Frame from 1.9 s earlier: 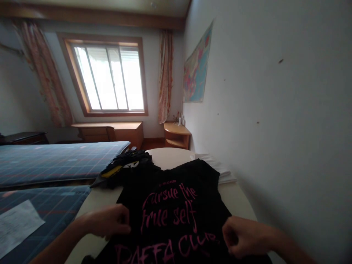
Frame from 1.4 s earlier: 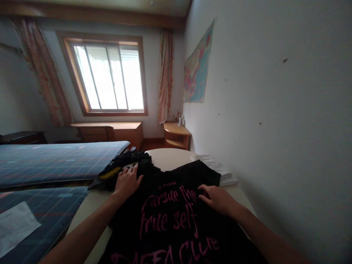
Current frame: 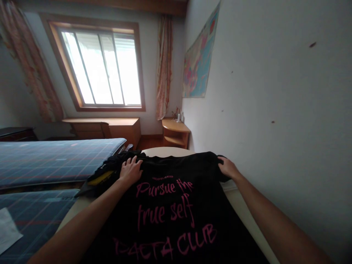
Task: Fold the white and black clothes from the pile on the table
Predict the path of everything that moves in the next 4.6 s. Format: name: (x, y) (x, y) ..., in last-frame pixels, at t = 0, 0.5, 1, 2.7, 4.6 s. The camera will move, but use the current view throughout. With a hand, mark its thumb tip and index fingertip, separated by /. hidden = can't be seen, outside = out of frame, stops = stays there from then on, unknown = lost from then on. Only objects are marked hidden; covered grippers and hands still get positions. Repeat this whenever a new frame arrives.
black T-shirt with pink lettering: (166, 227) (166, 228) (164, 229) (166, 234) (168, 236)
left hand: (141, 170)/(142, 161) (148, 194)/(150, 190) (142, 201)/(145, 201) (143, 204)/(143, 202) outside
right hand: (220, 163)/(217, 156) (196, 187)/(194, 178) (184, 202)/(183, 202) unknown

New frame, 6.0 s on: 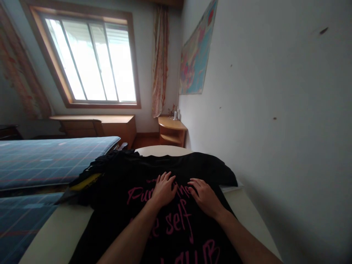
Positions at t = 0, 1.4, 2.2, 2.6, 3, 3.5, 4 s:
black T-shirt with pink lettering: (166, 235) (167, 229) stops
left hand: (176, 185)/(175, 177) (177, 187)/(175, 176) (177, 187)/(175, 176) (177, 187)/(177, 173) (177, 185)/(181, 179) (174, 183)/(176, 176) (180, 190)/(185, 180)
right hand: (189, 188)/(187, 185) (224, 167)/(223, 162) (195, 175)/(185, 160) (193, 180)/(187, 172) (203, 169)/(204, 170) (205, 170)/(206, 174) (217, 193)/(208, 175)

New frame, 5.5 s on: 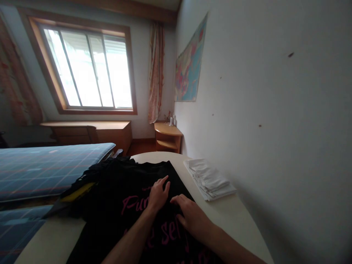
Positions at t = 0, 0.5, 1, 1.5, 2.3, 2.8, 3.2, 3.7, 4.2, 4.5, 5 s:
black T-shirt with pink lettering: (154, 238) (154, 240) (148, 245) (147, 255) (150, 239) (158, 235) (162, 243) outside (154, 249) stops
left hand: (168, 182)/(168, 176) (168, 180)/(168, 169) (163, 181)/(164, 171) (165, 195)/(168, 184) (174, 177)/(175, 177) (171, 174)/(171, 168) (194, 222)/(195, 218) (189, 257)/(200, 257) outside outside outside
right hand: (182, 217)/(171, 205) (196, 222)/(191, 215) outside/(174, 239) outside (196, 233)/(199, 235) (197, 201)/(199, 200) (225, 254)/(221, 241) outside (202, 217)/(204, 215) (200, 212)/(201, 209) (200, 215)/(193, 208)

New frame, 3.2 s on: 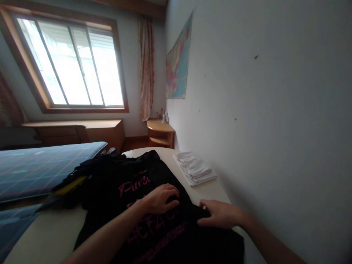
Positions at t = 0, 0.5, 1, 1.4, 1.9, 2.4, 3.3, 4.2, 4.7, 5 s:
black T-shirt with pink lettering: (151, 220) (145, 234) (143, 226) (142, 226) (143, 226) (149, 232) (150, 219) (149, 217) (147, 220) (150, 216)
left hand: (178, 202)/(179, 199) (173, 228)/(182, 227) (179, 254)/(186, 250) outside outside unknown
right hand: (201, 222)/(200, 214) outside (186, 198)/(188, 197) (185, 195)/(186, 192) (185, 197)/(179, 192) (179, 194)/(178, 192) (150, 167)/(153, 163) (151, 160)/(152, 158) (166, 163)/(163, 160) (167, 161)/(165, 159)

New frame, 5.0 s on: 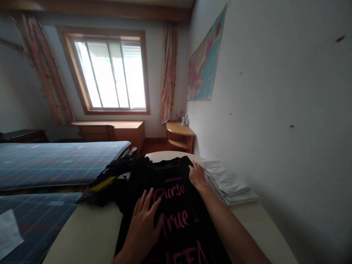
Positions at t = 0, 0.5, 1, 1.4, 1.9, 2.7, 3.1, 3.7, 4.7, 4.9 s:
left hand: (158, 213)/(162, 199) (141, 200)/(137, 183) (136, 199)/(139, 197) (130, 190)/(129, 187) (134, 192)/(131, 185) (139, 194)/(141, 185) (133, 192)/(134, 184) (136, 193)/(138, 186) (138, 195)/(141, 185) (138, 195)/(140, 185)
right hand: (191, 170)/(189, 167) (175, 180)/(178, 173) (164, 183)/(165, 181) (149, 184)/(150, 186) (157, 192)/(160, 182) (149, 157)/(150, 160) (152, 168)/(151, 163) (158, 173)/(156, 173) (159, 170)/(160, 167) (163, 172)/(162, 169)

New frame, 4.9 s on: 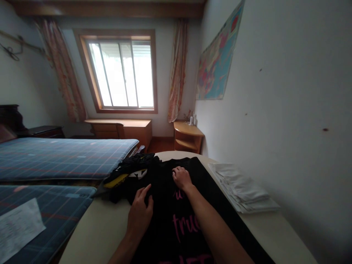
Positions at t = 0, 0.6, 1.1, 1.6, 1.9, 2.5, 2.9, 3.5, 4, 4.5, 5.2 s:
black T-shirt with pink lettering: (187, 236) (189, 241) (199, 241) (207, 242) (206, 242) (207, 242) (197, 218) (195, 216) (203, 225) (203, 225) (203, 222)
left hand: (150, 195)/(151, 185) (156, 202)/(160, 198) (172, 213)/(176, 209) (192, 247)/(200, 226) (200, 258)/(204, 230) (193, 243)/(198, 225) (182, 230)/(183, 216) (177, 240)/(182, 222) outside/(198, 254) outside outside
right hand: (173, 173)/(172, 170) (150, 173)/(158, 166) (172, 173)/(167, 162) (185, 177)/(178, 165) (180, 181)/(176, 171) (185, 189)/(184, 180) (185, 175)/(185, 168) (188, 196)/(188, 184) outside/(199, 249) (206, 248)/(196, 245) (208, 245)/(200, 241)

